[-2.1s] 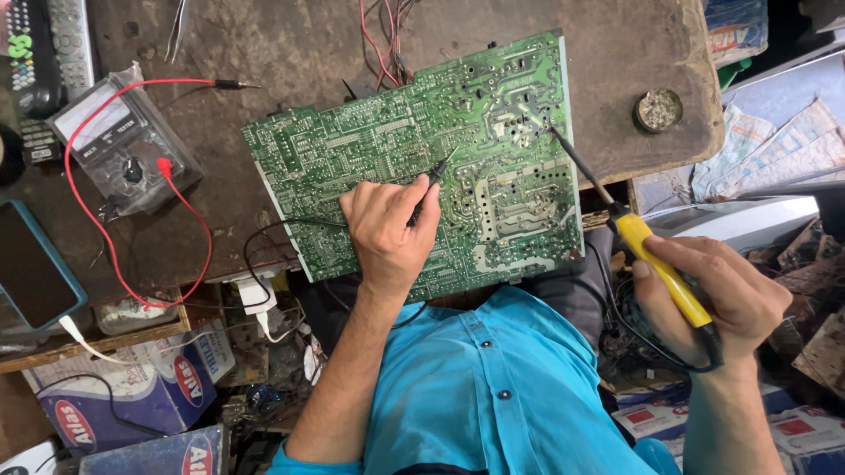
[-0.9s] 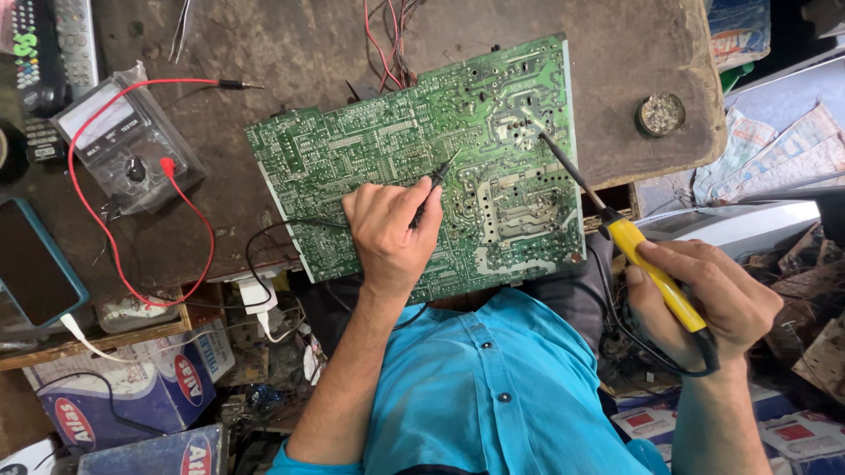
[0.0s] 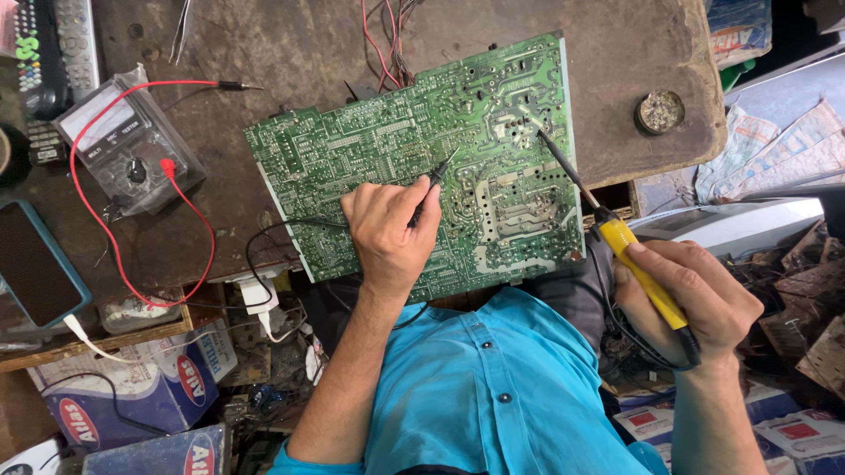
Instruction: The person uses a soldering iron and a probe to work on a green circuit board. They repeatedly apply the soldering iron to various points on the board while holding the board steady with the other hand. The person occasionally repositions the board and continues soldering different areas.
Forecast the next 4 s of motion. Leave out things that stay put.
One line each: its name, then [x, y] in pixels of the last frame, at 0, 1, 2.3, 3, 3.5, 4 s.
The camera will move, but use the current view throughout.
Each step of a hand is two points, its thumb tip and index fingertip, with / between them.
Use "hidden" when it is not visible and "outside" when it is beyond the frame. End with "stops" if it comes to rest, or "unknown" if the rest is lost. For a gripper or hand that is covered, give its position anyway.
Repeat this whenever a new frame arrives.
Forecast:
yellow-handled soldering iron: [619, 239] [671, 229] [656, 195] [647, 196] [666, 216] [590, 239]
right hand: [628, 260]/[639, 240] [704, 249]/[693, 240] [685, 209]/[678, 202] [685, 205]/[668, 201] [685, 244]/[696, 222] [599, 254]/[616, 238]

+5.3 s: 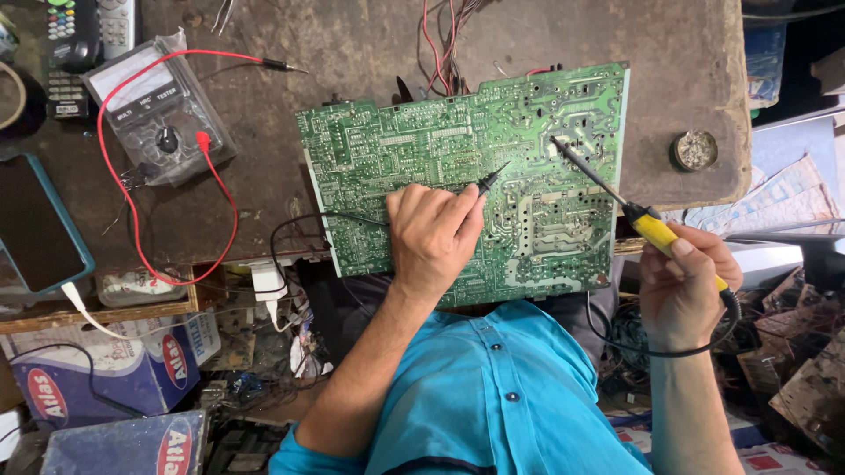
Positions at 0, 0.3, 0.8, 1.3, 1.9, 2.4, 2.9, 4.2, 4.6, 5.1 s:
yellow-handled soldering iron: [651, 230] [649, 232] [646, 234] [640, 260] [630, 250] [632, 250] [644, 252] [618, 251] [610, 249] [643, 255]
right hand: [684, 246]/[670, 238] [680, 248]/[670, 241] [682, 249]/[668, 245] [653, 277]/[666, 269] [641, 269]/[656, 252] [641, 270]/[653, 257] [654, 269]/[669, 258] [629, 270]/[644, 255] [617, 270]/[631, 258] [652, 274]/[667, 263]

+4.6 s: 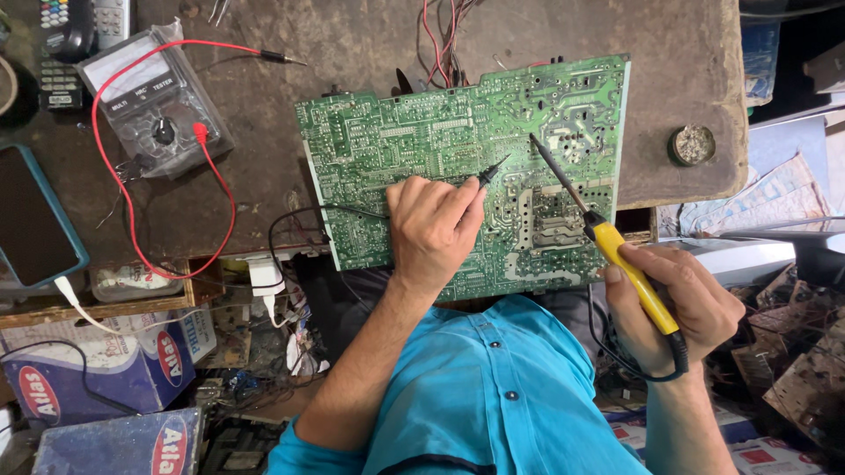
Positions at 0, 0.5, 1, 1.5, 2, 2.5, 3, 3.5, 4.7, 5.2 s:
yellow-handled soldering iron: [610, 241] [642, 248] [627, 243] [659, 237] [650, 227] [645, 228] [703, 228] [626, 227] [747, 215] [743, 223]
right hand: [617, 262]/[631, 251] [652, 267]/[667, 255] [640, 266]/[650, 255] [690, 255]/[685, 246] [683, 243]/[670, 233] [674, 244]/[666, 232] [724, 252]/[710, 243] [644, 244]/[649, 237] [757, 229]/[765, 217] [757, 232]/[764, 226]

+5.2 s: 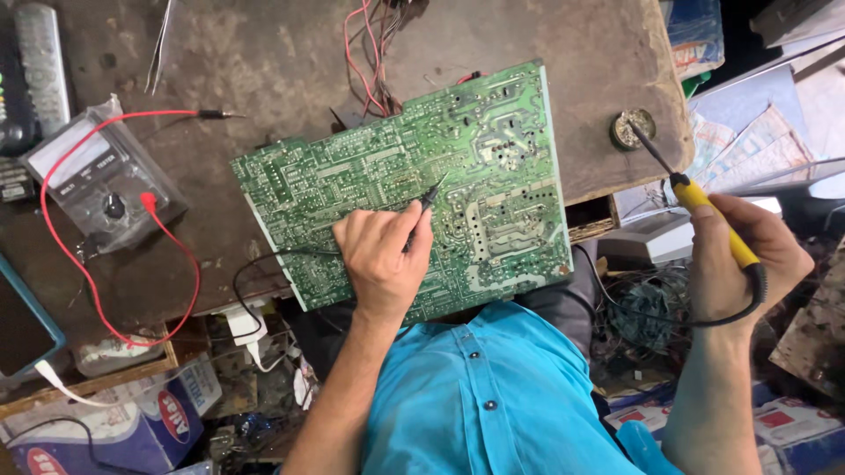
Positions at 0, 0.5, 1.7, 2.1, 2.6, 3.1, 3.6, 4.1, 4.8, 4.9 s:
yellow-handled soldering iron: [695, 199] [624, 146] [708, 185] [696, 214] [552, 248] [547, 235] [549, 234] [570, 235] [562, 230] [561, 230]
right hand: [708, 206]/[715, 199] [638, 158]/[641, 151] [714, 190]/[721, 185] [686, 234]/[701, 218] [561, 267]/[573, 255] [557, 253]/[569, 238] [558, 251]/[570, 237] [582, 250]/[598, 237] [574, 245]/[588, 231] [575, 245]/[588, 231]

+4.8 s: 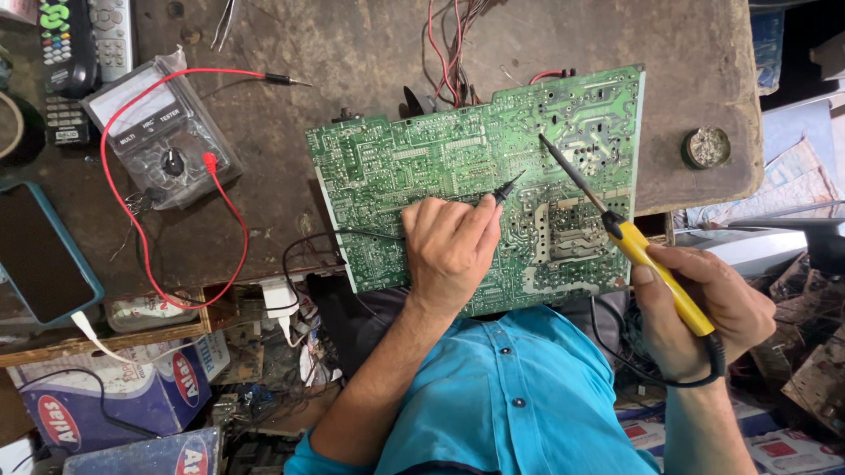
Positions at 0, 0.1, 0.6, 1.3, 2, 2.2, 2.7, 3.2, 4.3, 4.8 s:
yellow-handled soldering iron: [632, 243] [632, 242] [699, 234] [641, 238] [629, 239] [623, 242] [633, 244] [617, 247] stops
right hand: [646, 260]/[660, 247] [646, 260]/[660, 247] [722, 253]/[717, 247] [672, 254]/[662, 249] [652, 253]/[646, 238] [642, 258]/[639, 243] [653, 262]/[648, 244] [641, 263]/[637, 247] stops

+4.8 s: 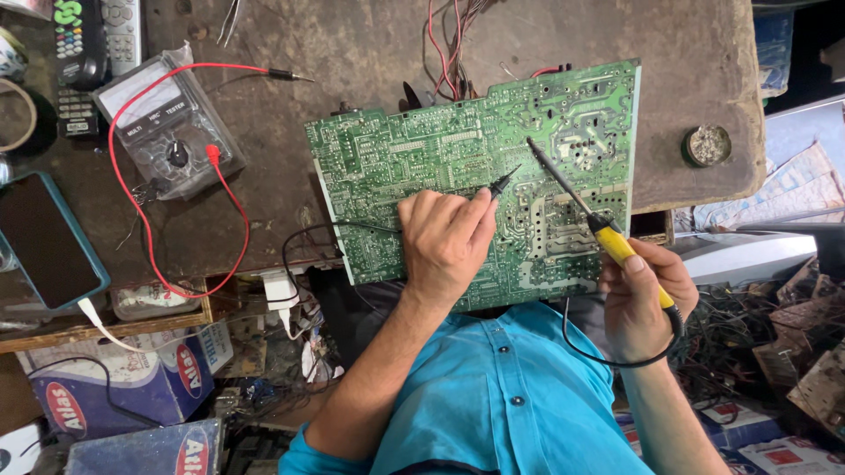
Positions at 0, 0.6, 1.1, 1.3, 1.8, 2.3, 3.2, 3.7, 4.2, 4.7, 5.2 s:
yellow-handled soldering iron: [615, 244] [652, 234] [619, 235] [618, 233] [619, 229] [616, 235] [766, 221] [770, 227] [629, 244] [624, 236] [625, 238]
right hand: [638, 259]/[633, 246] [674, 255]/[665, 244] [646, 250]/[642, 242] [643, 246]/[640, 238] [644, 244]/[638, 232] [641, 250]/[637, 237] [778, 238]/[775, 235] [788, 248]/[785, 242] [657, 259]/[652, 252] [649, 253]/[645, 248] [649, 253]/[646, 248]

